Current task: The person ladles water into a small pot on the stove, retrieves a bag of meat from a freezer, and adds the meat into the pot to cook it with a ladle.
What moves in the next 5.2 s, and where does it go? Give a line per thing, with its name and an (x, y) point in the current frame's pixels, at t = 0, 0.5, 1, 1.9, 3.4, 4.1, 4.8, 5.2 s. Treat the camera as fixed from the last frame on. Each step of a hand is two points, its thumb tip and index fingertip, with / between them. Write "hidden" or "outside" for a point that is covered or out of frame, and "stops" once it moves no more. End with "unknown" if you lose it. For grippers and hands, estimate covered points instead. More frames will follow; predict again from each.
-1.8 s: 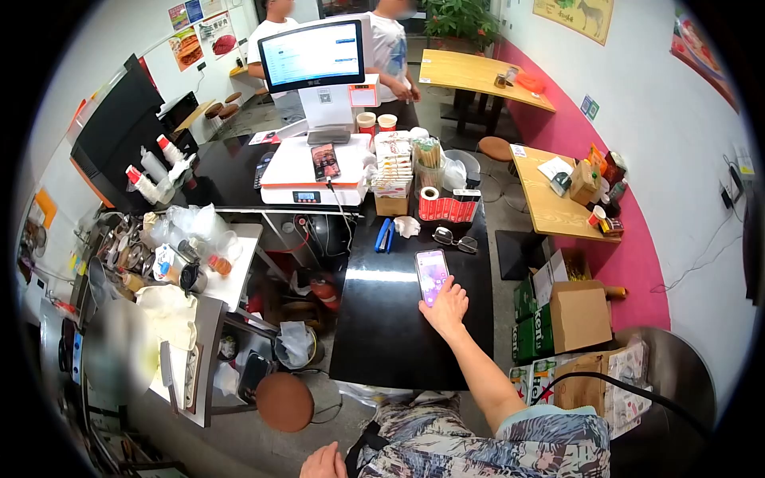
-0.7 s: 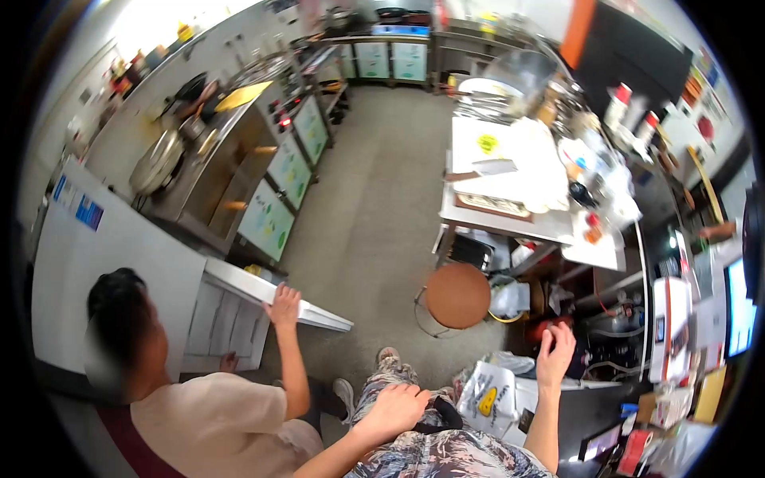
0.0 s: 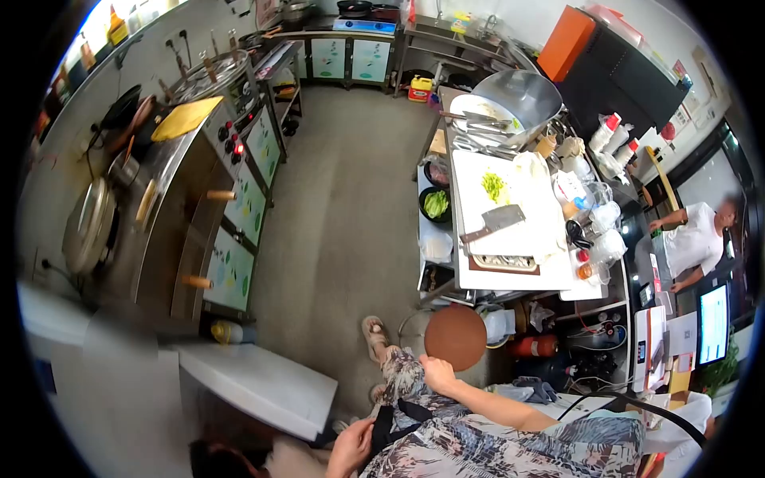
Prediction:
small steel saucepan with wooden handle: hidden hidden hidden hidden (546, 89) (543, 63) (487, 12) outside
left hand: (372, 428)/(374, 421) (332, 167)/(334, 172) (327, 51)/(327, 59) (418, 16)/(419, 18) (494, 37)/(493, 38) (508, 27)/(509, 29) (484, 12)/(484, 18) (454, 2)/(454, 5)
right hand: (428, 370)/(423, 363) (362, 186)/(363, 184) (366, 104)/(365, 108) (443, 51)/(443, 54) (539, 87)/(538, 86) (529, 59)/(528, 58) (482, 14)/(481, 15) (453, 3)/(450, 6)

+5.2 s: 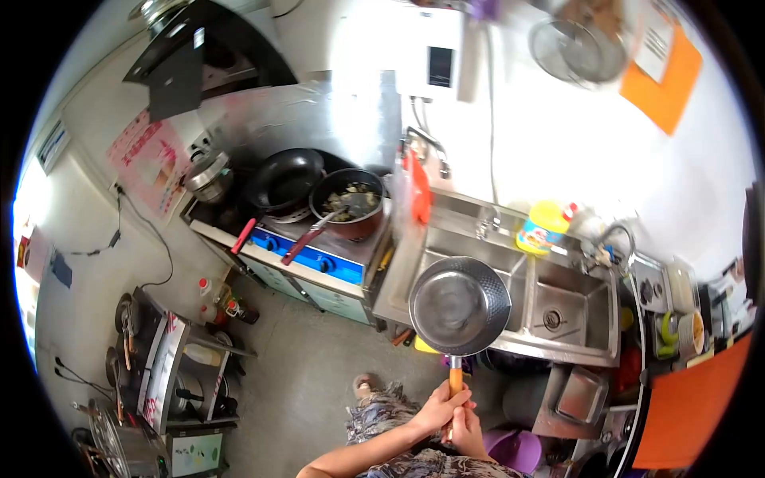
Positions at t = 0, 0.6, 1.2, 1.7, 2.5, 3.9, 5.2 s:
small steel saucepan with wooden handle: (459, 307) (164, 252) (145, 225) (148, 212) (158, 196) (184, 202) (165, 199)
steel and glass pot lid with black handle: (206, 168) (206, 168) (206, 168) (203, 169) (193, 166) (384, 262) (310, 232)
translucent teal plastic ladle: hidden hidden hidden hidden hidden (207, 151) (190, 157)
left hand: (468, 391)/(467, 389) (189, 322)/(194, 323) (157, 269)/(159, 270) (150, 248)/(151, 247) (158, 232)/(155, 236) (180, 245)/(182, 247) (165, 232)/(168, 233)
right hand: (455, 408)/(446, 407) (224, 335)/(230, 337) (171, 203)/(176, 204) (191, 157)/(192, 150) (179, 152)/(180, 147) (379, 242)/(390, 247) (207, 171)/(210, 167)

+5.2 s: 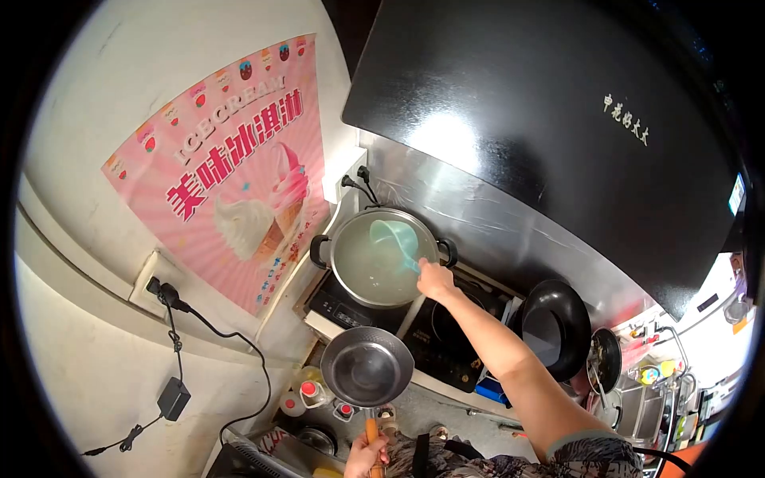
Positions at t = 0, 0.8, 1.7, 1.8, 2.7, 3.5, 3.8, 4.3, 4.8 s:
small steel saucepan with wooden handle: (367, 368) (378, 350) (453, 321) (459, 317) (466, 308) stops
translucent teal plastic ladle: (394, 240) (410, 273) (487, 328) (491, 323) (500, 305) (503, 295) (504, 291) (503, 289) (416, 258)
left hand: (382, 438)/(382, 435) (391, 419)/(393, 416) (448, 378)/(444, 377) (452, 370)/(448, 370) (467, 374)/(465, 368) (459, 397)/(465, 373) (460, 389)/(464, 369) (443, 403)/(442, 382) (401, 443)/(386, 453)
right hand: (422, 278)/(425, 267) (447, 309)/(441, 313) (512, 363)/(505, 366) (512, 356)/(506, 359) (512, 330)/(515, 332) (526, 324)/(524, 331) (531, 325)/(526, 330) (533, 324)/(525, 327) (438, 288)/(438, 289)

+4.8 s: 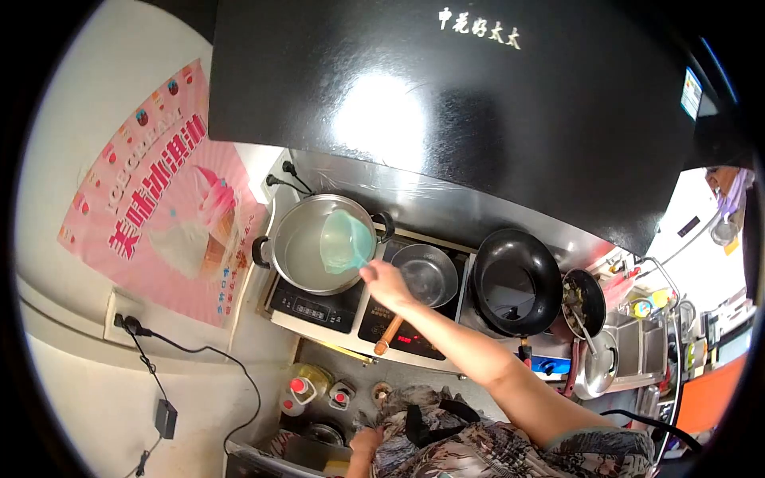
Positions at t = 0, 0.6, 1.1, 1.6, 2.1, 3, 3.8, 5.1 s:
steel and glass pot lid with black handle: (596, 364) (596, 364) (596, 364) (602, 352) (632, 371) (312, 257) (304, 245) (436, 269)
translucent teal plastic ladle: (347, 243) (347, 228) (339, 222) (339, 222) (339, 222) hidden hidden hidden
left hand: (383, 426)/(373, 438) (409, 404)/(404, 407) (456, 396)/(443, 399) (416, 426)/(400, 436) (424, 435)/(409, 446) (385, 435)/(378, 441) (379, 426)/(374, 431) (475, 440)/(462, 441)
right hand: (364, 269)/(368, 269) (334, 271)/(343, 265) (626, 282)/(634, 272) (615, 344)/(616, 347) (652, 352)/(652, 356) (317, 221)/(324, 220) (299, 220)/(313, 212) (535, 451)/(532, 443)

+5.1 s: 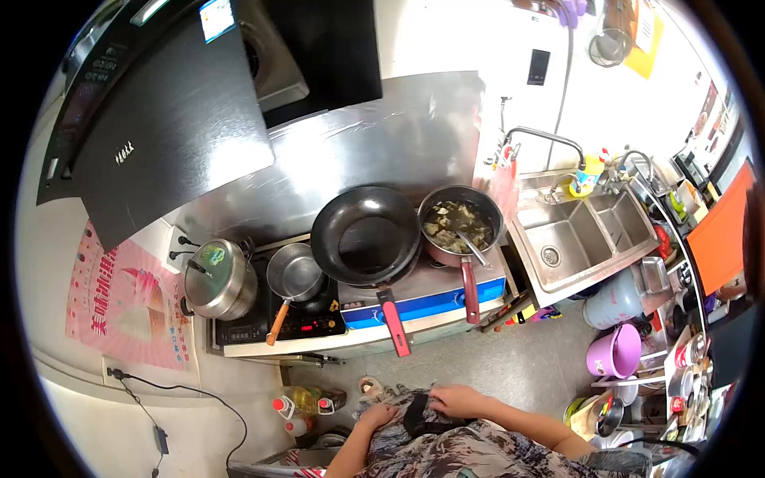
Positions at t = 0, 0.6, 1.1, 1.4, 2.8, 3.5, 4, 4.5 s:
left hand: (397, 407)/(393, 410) (481, 367)/(487, 367) (544, 360)/(545, 361) (593, 365)/(590, 367) outside unknown
right hand: (429, 408)/(431, 399) (552, 394)/(554, 391) (576, 401)/(574, 400) (615, 400)/(614, 400) outside unknown

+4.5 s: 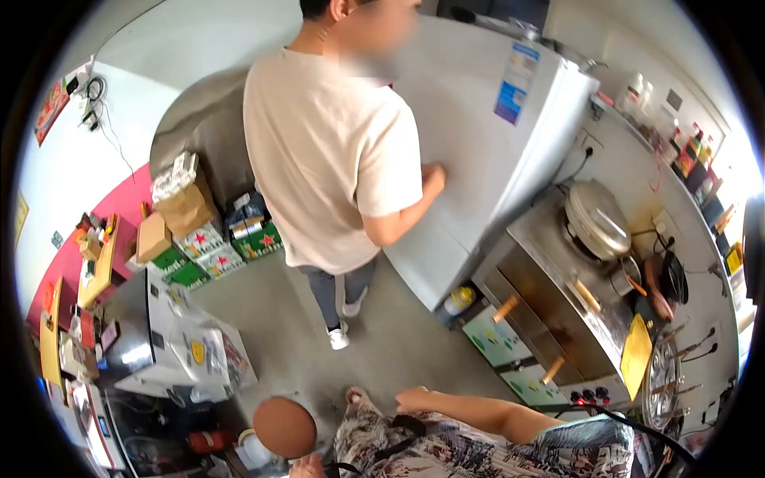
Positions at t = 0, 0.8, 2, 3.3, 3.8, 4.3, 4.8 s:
left hand: (321, 469)/(318, 463) (264, 230)/(262, 228) (276, 175)/(282, 171) (202, 91)/(202, 93) (215, 52)/(218, 53) (300, 154)/(303, 153) (313, 137)/(316, 139)
right hand: (396, 408)/(403, 402) (369, 271)/(373, 272) (332, 264)/(340, 269) (255, 245)/(257, 250) (231, 258)/(230, 259) (176, 68)/(178, 56) (184, 70)/(190, 59)

